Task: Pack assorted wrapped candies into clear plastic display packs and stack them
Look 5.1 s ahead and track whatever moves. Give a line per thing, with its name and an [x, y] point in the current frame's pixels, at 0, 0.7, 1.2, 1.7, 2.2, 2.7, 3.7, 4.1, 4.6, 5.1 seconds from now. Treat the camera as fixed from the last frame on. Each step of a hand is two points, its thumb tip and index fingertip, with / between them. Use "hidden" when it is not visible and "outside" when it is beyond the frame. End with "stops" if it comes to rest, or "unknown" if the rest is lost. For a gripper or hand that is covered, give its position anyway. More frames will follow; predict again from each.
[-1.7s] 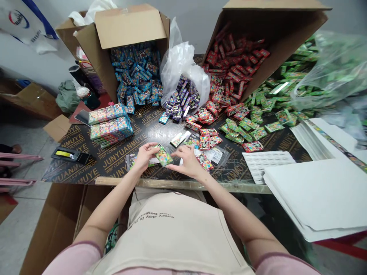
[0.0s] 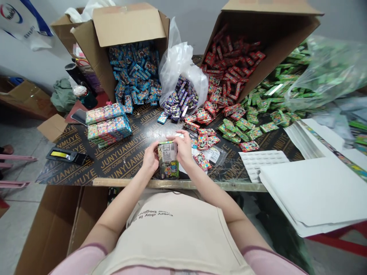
green wrapped candy: [166, 144] [173, 144] [175, 147] hidden hidden hidden hidden hidden hidden hidden
clear printed display pack: [169, 160] [173, 161] [174, 162] [176, 164] [175, 163] [174, 163] [173, 164] [159, 157] [147, 158] [149, 161]
left hand: [159, 141]/[159, 144] [169, 144]/[166, 141] [172, 148]/[170, 151] [174, 149]/[181, 149] [173, 148]/[180, 148] [172, 147]/[174, 149] [175, 150]/[171, 153] [153, 147]/[154, 143] [161, 172]/[166, 161] [164, 156]/[164, 148]
right hand: [173, 137]/[178, 133] [179, 141]/[178, 141] [180, 147]/[177, 149] [211, 152]/[211, 152] [210, 157]/[207, 161] [211, 152]/[211, 154] [173, 149]/[175, 142] [195, 146]/[194, 145] [196, 150]/[194, 152] [200, 141]/[200, 143]

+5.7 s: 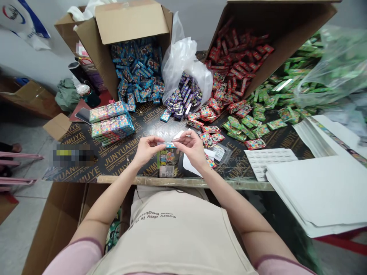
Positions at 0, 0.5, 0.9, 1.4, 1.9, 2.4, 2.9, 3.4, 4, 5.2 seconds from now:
clear printed display pack: [169, 160] [169, 161] [169, 162] [170, 161] [170, 163] [170, 163] [168, 163] [168, 163] [110, 124] [114, 121]
used white sticker backing sheet: [192, 164] [192, 164] [192, 164] [192, 164] [192, 164] [192, 164] [192, 164] [192, 164] [192, 164] [263, 213]
left hand: [167, 146]/[164, 143] [170, 151]/[166, 150] [170, 151]/[170, 148] [171, 147]/[168, 148] [169, 152]/[173, 148] [168, 152]/[169, 151] [168, 153]/[168, 151] [169, 149]/[166, 149] [120, 129]/[122, 117] [155, 149]/[136, 142]
right hand: [173, 143]/[182, 139] [176, 145]/[184, 139] [177, 146]/[184, 138] [177, 143]/[185, 138] [181, 148]/[185, 143] [173, 139]/[180, 131] [167, 147]/[168, 136] [167, 146]/[169, 134] [180, 140]/[180, 139] [262, 212]/[262, 214]

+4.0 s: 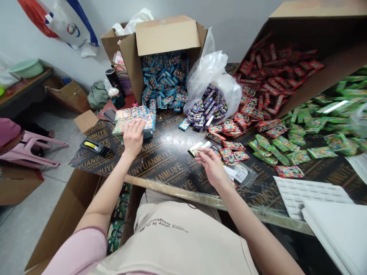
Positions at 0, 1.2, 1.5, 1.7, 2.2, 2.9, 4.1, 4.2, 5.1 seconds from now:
used white sticker backing sheet: [229, 174] [297, 262] outside hidden hidden hidden hidden hidden hidden
white sheet of stickers: [307, 196] [307, 196] [307, 196] [307, 196] [314, 192] [204, 158] [207, 178] [207, 186] [241, 191]
clear printed display pack: [235, 170] [235, 170] [235, 170] [235, 170] [235, 170] [235, 170] [235, 170] [235, 170] [229, 160]
left hand: [142, 132]/[146, 122] [171, 157]/[153, 146] [173, 158]/[156, 145] [173, 158]/[158, 145] [174, 158]/[160, 145] [199, 171]/[192, 153] [195, 163]/[192, 166] [195, 164]/[191, 167] [217, 161]/[221, 160]
right hand: [200, 152]/[200, 151] [292, 258]/[293, 261] outside [315, 248]/[346, 254] [296, 201]/[288, 200] [218, 180]/[226, 161] [225, 172]/[221, 179] [223, 172]/[220, 179] [238, 182]/[243, 177]

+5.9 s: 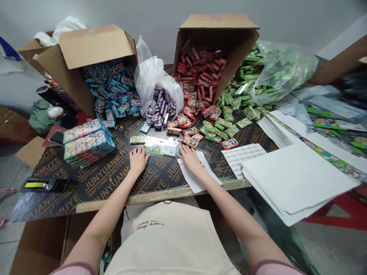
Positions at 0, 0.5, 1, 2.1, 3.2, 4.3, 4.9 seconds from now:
clear printed display pack: [162, 148] [154, 148] [137, 171] [142, 178] [147, 174] [151, 179] [129, 165]
left hand: [149, 154]/[145, 148] [142, 159]/[135, 150] [138, 159]/[150, 158] [144, 166]/[140, 176] [141, 154]/[147, 157] [151, 170]/[152, 170] [122, 154]/[124, 147]
right hand: [182, 155]/[180, 147] [159, 154]/[156, 147] [141, 164]/[140, 155] [147, 162]/[148, 159] [162, 153]/[154, 157] [158, 164]/[156, 166] [144, 140]/[143, 130]

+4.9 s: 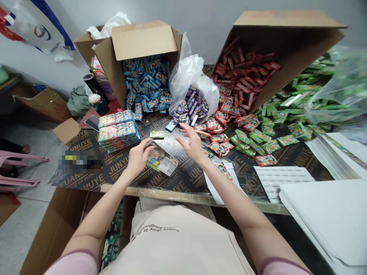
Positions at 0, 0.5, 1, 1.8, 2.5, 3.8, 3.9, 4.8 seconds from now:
clear printed display pack: [161, 160] [149, 172] [150, 175] [137, 173] [148, 170] [149, 173] [149, 173] [154, 171]
blue wrapped candy: [171, 125] [173, 127] [175, 134] [175, 160] [173, 172] hidden hidden hidden
purple wrapped candy: hidden hidden hidden hidden hidden [175, 157] [172, 154] [182, 172]
left hand: [153, 148]/[155, 142] [161, 182]/[162, 164] [167, 184]/[172, 166] [153, 177]/[157, 157] [166, 182]/[169, 153] [172, 156]/[169, 149] [171, 156]/[167, 150] [165, 183]/[168, 156]
right hand: [175, 139]/[176, 129] [170, 131]/[169, 126] [174, 138]/[174, 131] [177, 169]/[171, 151] [172, 182]/[169, 160] [188, 165]/[182, 154] [182, 167]/[189, 148] [181, 182]/[180, 161]

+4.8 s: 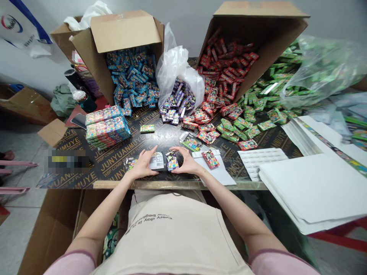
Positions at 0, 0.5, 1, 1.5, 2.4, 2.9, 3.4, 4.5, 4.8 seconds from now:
clear printed display pack: [145, 163] [148, 161] [147, 163] [145, 163] [145, 163] [145, 162] [149, 161] [154, 163] [154, 163]
red wrapped candy: [205, 137] [205, 137] [207, 136] [173, 153] [171, 161] [177, 153] [174, 160] hidden hidden
green wrapped candy: [147, 128] [147, 128] [147, 128] [147, 128] [147, 128] [147, 128] [147, 128] [151, 130] [172, 153]
left hand: [158, 173]/[158, 147] [159, 170]/[156, 142] [158, 168]/[160, 148] [171, 148]/[169, 151] [176, 162]/[174, 158] [157, 170]/[157, 148] [157, 169]/[160, 143] [151, 133]/[149, 123] [171, 160]/[173, 137]
right hand: [171, 170]/[170, 151] [168, 170]/[168, 150] [205, 139]/[209, 127] [178, 150]/[173, 151] [169, 172]/[167, 145] [174, 163]/[177, 142] [173, 170]/[173, 144] [176, 150]/[176, 140] [178, 153]/[172, 138]

